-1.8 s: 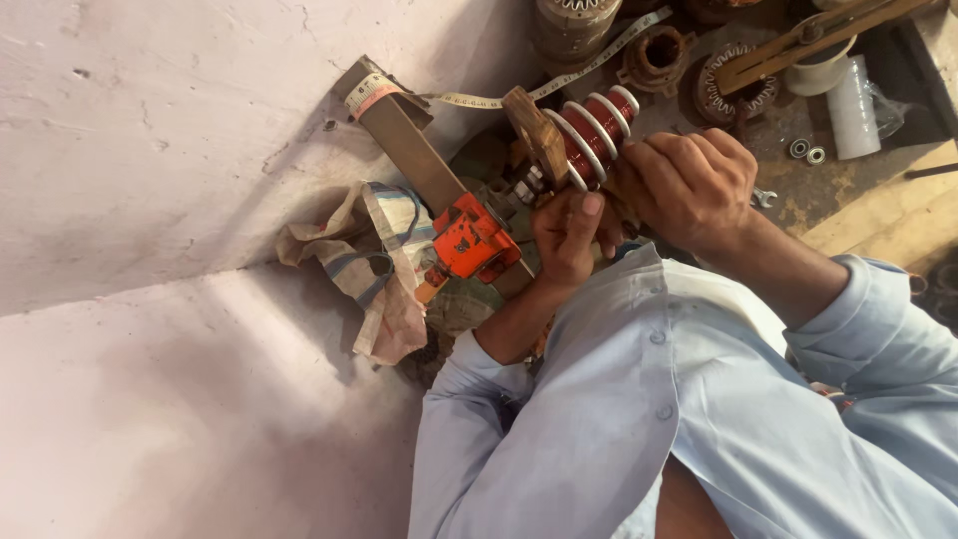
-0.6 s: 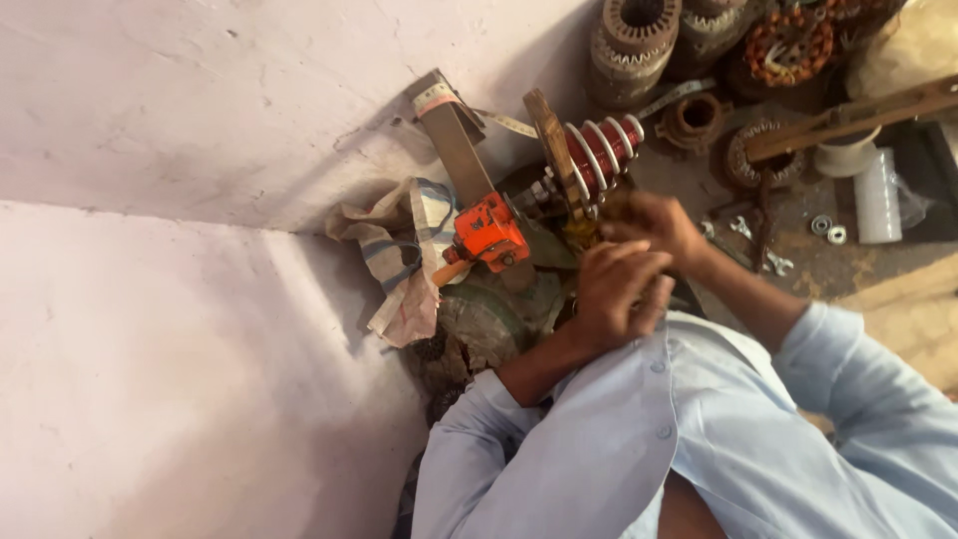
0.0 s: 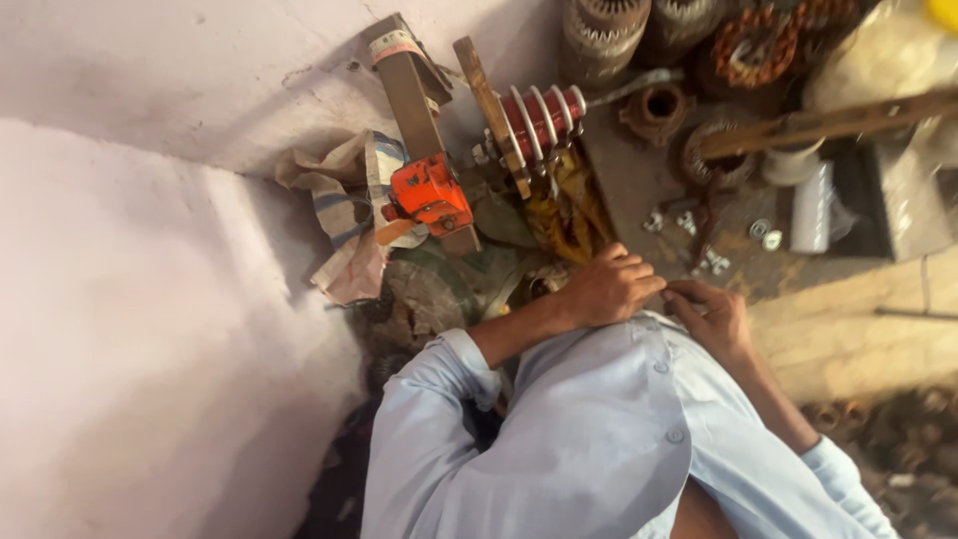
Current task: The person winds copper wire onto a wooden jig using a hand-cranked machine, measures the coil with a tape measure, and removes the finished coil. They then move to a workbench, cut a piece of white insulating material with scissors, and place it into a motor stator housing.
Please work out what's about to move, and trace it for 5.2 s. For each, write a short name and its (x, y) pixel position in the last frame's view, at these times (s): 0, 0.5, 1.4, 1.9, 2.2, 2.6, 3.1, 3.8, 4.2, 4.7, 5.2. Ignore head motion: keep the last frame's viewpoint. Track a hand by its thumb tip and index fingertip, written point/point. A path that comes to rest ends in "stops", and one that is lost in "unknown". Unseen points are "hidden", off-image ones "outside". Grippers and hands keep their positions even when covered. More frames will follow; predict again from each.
wooden winding jig with copper coils: (527, 123) (527, 123) (527, 123) (526, 129) (523, 132) (512, 140) (514, 149) (512, 142) (520, 146) (519, 143) (530, 140)
left hand: (648, 303)/(658, 285) (636, 273)/(649, 248) (638, 277)/(630, 250) (548, 227)/(529, 216) (537, 243)/(519, 222) (532, 244)/(519, 225) (533, 248)/(523, 231) (541, 245)/(522, 229) (542, 247)/(532, 233) stops
right hand: (670, 301)/(667, 291) (664, 261)/(665, 252) (648, 250)/(650, 234) (589, 189)/(588, 168) (539, 195)/(531, 193) (542, 206)/(538, 211) (551, 232)/(553, 245) (545, 182)/(551, 195) (559, 241)/(545, 224) (556, 224)/(543, 222) (560, 221)/(551, 224)

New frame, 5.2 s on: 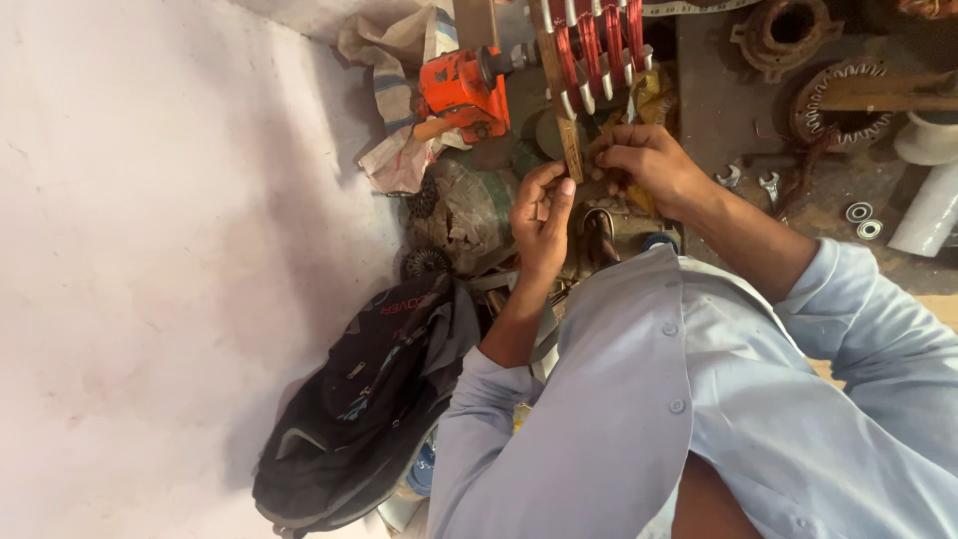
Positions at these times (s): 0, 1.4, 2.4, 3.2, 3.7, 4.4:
wooden winding jig with copper coils: (593, 51) (594, 50) (591, 51) (587, 55) (578, 35) (588, 41)
left hand: (568, 184)/(564, 167) (565, 189)/(566, 170) (568, 189)/(565, 169) (562, 183)/(559, 169) (550, 192)/(552, 176) (572, 252)/(569, 242)
right hand: (602, 157)/(591, 158) (602, 188)/(597, 181) (604, 176)/(599, 164) (594, 162)/(587, 149) (698, 137)/(673, 154) (717, 18)/outside

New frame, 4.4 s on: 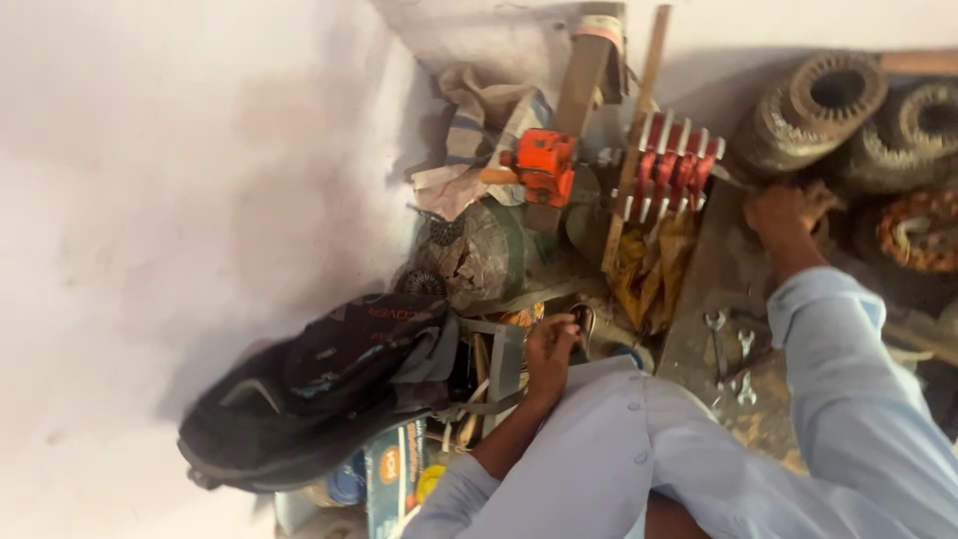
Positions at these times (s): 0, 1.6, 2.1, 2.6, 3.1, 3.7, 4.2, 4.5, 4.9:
white and pink tape measure: (733, 177) (768, 323) (728, 366) (763, 315) (681, 271) (692, 205) (693, 216) (693, 217) (683, 231)
left hand: (573, 328)/(573, 319) (558, 367)/(555, 353) (706, 379)/(725, 359) (706, 359)/(722, 344) (668, 317)/(685, 345) (671, 275)/(690, 281) (645, 266)/(657, 287) (644, 270)/(657, 285) (636, 308)/(661, 287)

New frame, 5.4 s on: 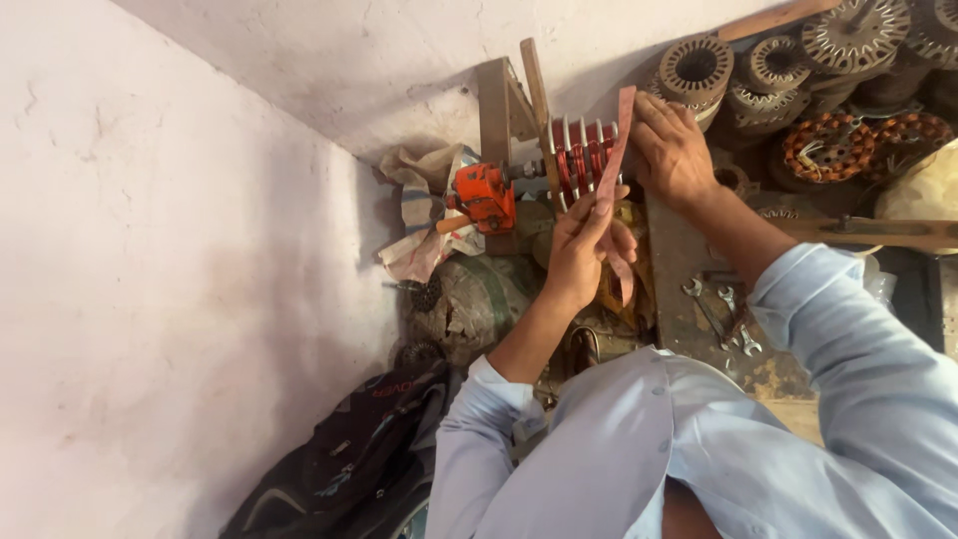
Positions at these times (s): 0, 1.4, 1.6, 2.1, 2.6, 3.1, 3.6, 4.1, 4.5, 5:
white and pink tape measure: (615, 157) (609, 180) (611, 181) (612, 179) (616, 224) (626, 231) (622, 171) (615, 182) (610, 179) (610, 171)
left hand: (604, 204)/(627, 192) (607, 248)/(618, 254) (617, 253)/(625, 257) (616, 255)/(592, 242) (600, 264)/(614, 286) (584, 294)/(611, 303) (606, 238)/(626, 240) (610, 232)/(627, 232) (608, 244)/(622, 248) (604, 251)/(623, 253)
right hand: (635, 139)/(629, 110) (635, 195)/(630, 188) (634, 179)/(633, 173) (639, 179)/(639, 175) (628, 218)/(642, 196) (640, 160)/(637, 134) (636, 102)/(630, 107) (613, 205)/(599, 204) (626, 256)/(626, 237) (627, 135)/(626, 127)

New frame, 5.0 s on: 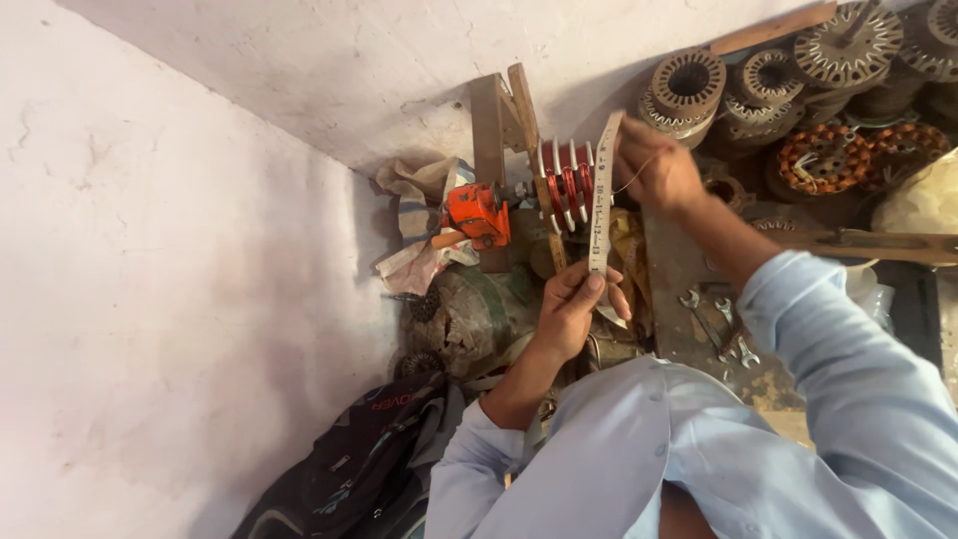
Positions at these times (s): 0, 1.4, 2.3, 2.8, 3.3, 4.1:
white and pink tape measure: (602, 195) (600, 218) (602, 211) (604, 218) (603, 232) (606, 236)
left hand: (596, 277)/(615, 278) (605, 293)/(618, 299) (607, 275)/(611, 279) (612, 286)/(622, 292) (606, 333)/(622, 342) (621, 335)/(630, 328)
right hand: (618, 157)/(617, 148) (615, 244)/(616, 227) (620, 167)/(612, 166) (621, 165)/(615, 166) (621, 180)/(617, 177) (608, 205)/(610, 196)

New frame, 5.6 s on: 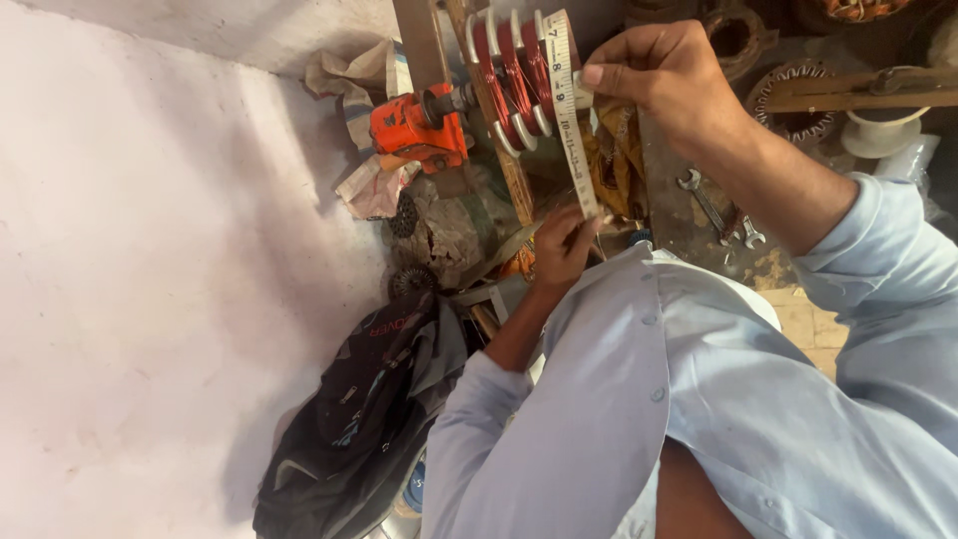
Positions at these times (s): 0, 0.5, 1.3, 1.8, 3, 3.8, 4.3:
white and pink tape measure: (569, 117) (584, 152) (581, 128) (582, 125) (575, 127) (628, 331) (924, 145)
left hand: (598, 221)/(599, 212) (622, 308)/(628, 298) (607, 243)/(604, 241) (595, 224)/(592, 228) (589, 230)/(589, 224) (609, 396)/(613, 373) (624, 296)/(625, 273)
right hand: (588, 73)/(586, 70) (587, 72)/(583, 69) (595, 77)/(593, 78) (596, 77)/(593, 81) (594, 74)/(593, 76) (658, 315)/(632, 244) (885, 183)/(891, 145)

